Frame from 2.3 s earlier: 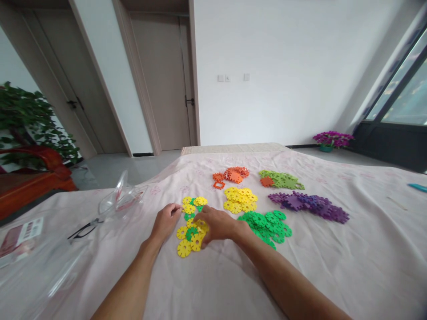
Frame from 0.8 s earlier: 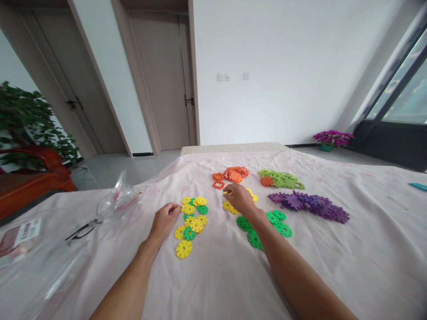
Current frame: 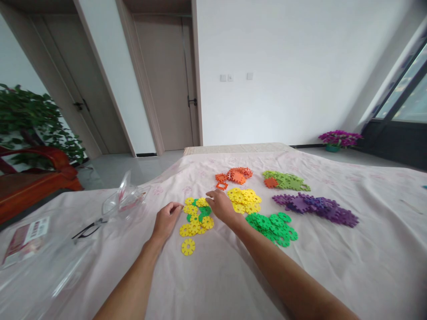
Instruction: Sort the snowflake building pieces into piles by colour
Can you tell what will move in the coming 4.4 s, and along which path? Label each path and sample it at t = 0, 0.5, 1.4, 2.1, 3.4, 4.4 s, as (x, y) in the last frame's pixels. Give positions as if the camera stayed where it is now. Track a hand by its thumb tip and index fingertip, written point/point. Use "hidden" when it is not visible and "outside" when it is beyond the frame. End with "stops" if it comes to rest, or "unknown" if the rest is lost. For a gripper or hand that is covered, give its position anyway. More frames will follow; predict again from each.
yellow snowflake piece: (203, 203) (206, 201) (240, 191) hidden hidden hidden
right hand: (208, 200)/(207, 196) (209, 201)/(209, 200) (245, 191)/(242, 191) (211, 222)/(214, 215) (221, 196)/(217, 193) (212, 195)/(212, 199)

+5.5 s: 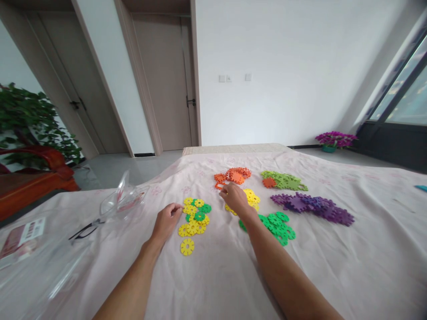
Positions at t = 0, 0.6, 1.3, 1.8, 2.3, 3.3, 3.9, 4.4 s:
right hand: (223, 194)/(224, 195) (208, 209)/(208, 205) (245, 219)/(241, 220) (204, 215)/(203, 208) (203, 215)/(204, 212) (232, 216)/(226, 215) (206, 225)/(207, 216) (207, 226)/(208, 216)

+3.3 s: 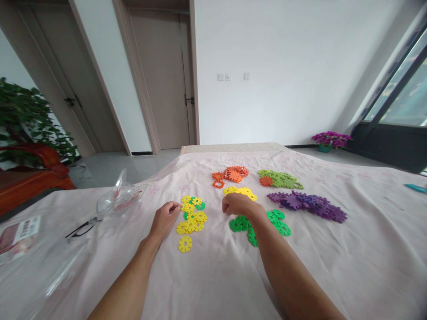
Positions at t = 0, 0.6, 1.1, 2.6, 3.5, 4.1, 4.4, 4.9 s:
green snowflake piece: (200, 206) (200, 206) (200, 206) (200, 205) (240, 189) (238, 210) hidden hidden
right hand: (230, 213)/(224, 212) (204, 223)/(204, 213) (205, 223)/(206, 213) (200, 209)/(203, 204) (244, 188)/(242, 186) (240, 205)/(238, 207) (222, 201)/(218, 202) (198, 207)/(194, 206)

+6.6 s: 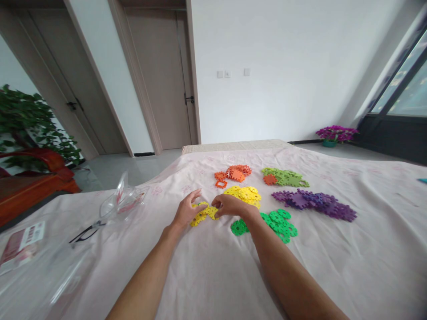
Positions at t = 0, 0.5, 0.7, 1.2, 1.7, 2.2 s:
yellow snowflake piece: (213, 212) (214, 211) (220, 202) hidden hidden hidden
left hand: (204, 205)/(200, 190) (180, 208)/(182, 203) stops
right hand: (217, 217)/(212, 208) (218, 212)/(218, 207) (225, 201)/(225, 200) (249, 185)/(248, 184) (208, 211)/(203, 200) (218, 207)/(211, 206)

